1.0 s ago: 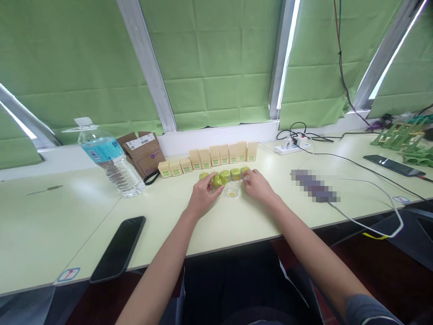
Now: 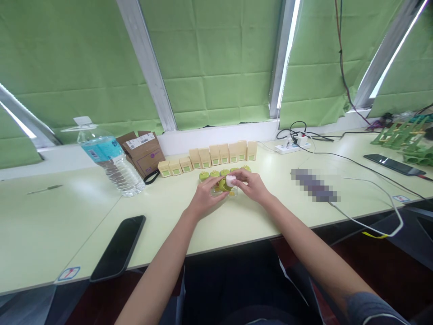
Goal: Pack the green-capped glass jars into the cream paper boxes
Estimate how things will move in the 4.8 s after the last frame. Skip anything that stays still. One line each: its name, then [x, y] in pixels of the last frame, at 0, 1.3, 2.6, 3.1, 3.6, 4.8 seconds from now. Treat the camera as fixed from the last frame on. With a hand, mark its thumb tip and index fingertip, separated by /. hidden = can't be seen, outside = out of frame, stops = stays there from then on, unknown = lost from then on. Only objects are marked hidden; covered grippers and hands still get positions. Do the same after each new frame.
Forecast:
clear glass jar: [232, 192] [232, 192] hidden hidden [231, 189] [231, 182]
white cap insert: [231, 181] [228, 181] [228, 186] [227, 182] [222, 179] hidden
left hand: [228, 193]/[226, 177] [225, 186]/[224, 175] [224, 186]/[226, 179] [231, 193]/[225, 176] [222, 186]/[219, 171] [227, 191]/[224, 176]
right hand: [232, 182]/[229, 176] [228, 187]/[225, 178] [228, 190]/[222, 182] [227, 187]/[222, 177] stops

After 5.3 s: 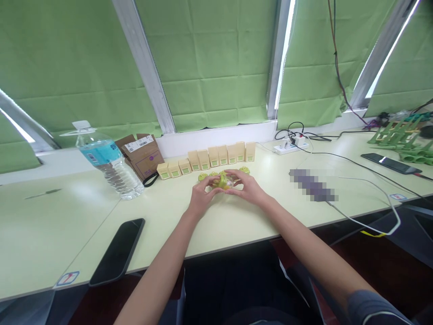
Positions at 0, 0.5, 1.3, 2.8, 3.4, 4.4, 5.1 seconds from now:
green jar cap: [223, 181] [225, 183] [225, 182] [224, 176] [227, 177] [227, 180] [231, 174]
cream paper box: [194, 161] [194, 161] [194, 161] [193, 163] [213, 171] [216, 179] [214, 182]
left hand: [223, 188]/[220, 180] [229, 196]/[223, 180] [227, 194]/[224, 179] [191, 159]/[191, 156] [200, 168]/[199, 163] [210, 171]/[208, 162] [206, 169]/[215, 172]
right hand: [225, 192]/[223, 172] [227, 194]/[225, 180] [225, 193]/[226, 180] [225, 192]/[227, 177] [227, 193]/[230, 175] [227, 198]/[227, 179] [227, 189]/[233, 172]

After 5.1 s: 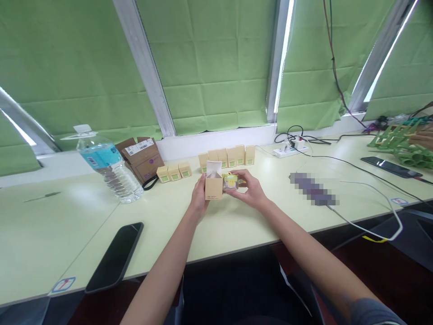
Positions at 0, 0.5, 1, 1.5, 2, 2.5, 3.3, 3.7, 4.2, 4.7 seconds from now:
clear glass jar: [231, 183] [236, 181] [237, 183] [237, 187] [239, 186] [242, 183] [236, 178] [235, 179] hidden hidden
green jar cap: [231, 178] [236, 175] [239, 178] [237, 182] [239, 182] [242, 179] [237, 174] [234, 175] hidden hidden
cream paper box: [214, 186] [218, 184] [217, 187] [218, 188] [220, 193] [220, 190] [232, 202] [231, 200] [227, 195] [226, 192]
left hand: [206, 172]/[215, 175] [217, 178]/[217, 173] [220, 181]/[216, 172] [217, 178]/[221, 173] [225, 187]/[220, 175] [226, 189]/[217, 176] [237, 212]/[230, 188] [237, 204]/[226, 186] [234, 199]/[222, 182] [233, 196]/[224, 180]
right hand: [227, 193]/[232, 176] [231, 188]/[236, 171] [232, 188]/[231, 174] [232, 194]/[229, 179] [234, 193]/[232, 180] [237, 190]/[235, 176] [230, 187]/[231, 169] [231, 189]/[229, 169] [233, 187]/[225, 175] [233, 186]/[224, 179]

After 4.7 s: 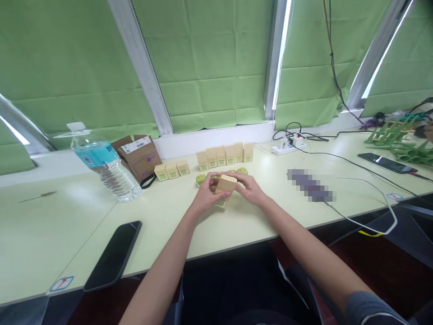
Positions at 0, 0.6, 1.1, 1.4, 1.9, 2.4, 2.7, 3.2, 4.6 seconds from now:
cream paper box: [224, 190] [223, 190] [219, 189] [217, 184] [220, 186] [224, 184] [225, 184] [224, 183] [221, 187]
left hand: [231, 194]/[222, 178] [230, 190]/[223, 180] [225, 184]/[222, 179] [225, 184]/[218, 175] [214, 174]/[216, 182] [214, 175]/[215, 177] [215, 176]/[215, 178] [215, 176]/[213, 179] [215, 181]/[208, 179]
right hand: [231, 184]/[222, 176] [232, 178]/[224, 178] [229, 183]/[223, 179] [222, 198]/[221, 179] [225, 196]/[221, 183] [227, 194]/[222, 177] [227, 193]/[222, 174] [227, 192]/[221, 174] [224, 195]/[219, 179]

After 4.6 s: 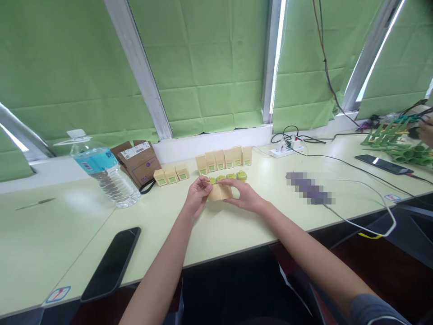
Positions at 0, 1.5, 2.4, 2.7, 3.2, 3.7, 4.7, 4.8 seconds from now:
cream paper box: [221, 191] [217, 188] [192, 169] [193, 170] hidden hidden [193, 169] [193, 169]
cream paper box: [202, 165] [202, 165] [202, 165] [202, 165] [203, 162] [205, 166] [212, 187] [211, 190]
left hand: [214, 186]/[207, 183] [222, 187]/[217, 181] [196, 173]/[192, 169] [194, 171]/[194, 170] [202, 167]/[197, 157] [199, 164]/[199, 161] [202, 174]/[201, 174] [203, 177]/[201, 175]
right hand: [224, 200]/[218, 183] [222, 197]/[221, 180] [227, 189]/[222, 185] [228, 189]/[222, 186] [228, 191]/[222, 189] [228, 191]/[222, 190] [223, 194]/[220, 175] [221, 202]/[220, 173]

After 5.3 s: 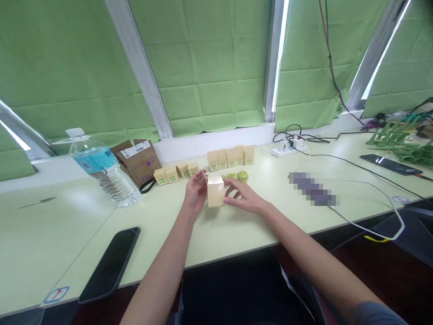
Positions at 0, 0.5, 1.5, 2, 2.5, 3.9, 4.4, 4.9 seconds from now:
cream paper box: [215, 191] [220, 187] [205, 184] [205, 186] [213, 185] [227, 202] [225, 196] [224, 196]
green-capped glass jar: hidden hidden hidden hidden [222, 196] [231, 179] [228, 179] hidden
left hand: [206, 177]/[204, 172] [214, 177]/[220, 177] [199, 174]/[199, 172] [203, 175]/[202, 171] [206, 175]/[204, 171] [222, 202]/[223, 186] [223, 198]/[216, 185] [224, 196]/[216, 186]
right hand: [223, 201]/[218, 182] [225, 194]/[223, 178] [223, 203]/[216, 189] [219, 201]/[214, 187] [217, 204]/[223, 188] [232, 186]/[230, 170] [232, 189]/[225, 172] [230, 187]/[225, 187]

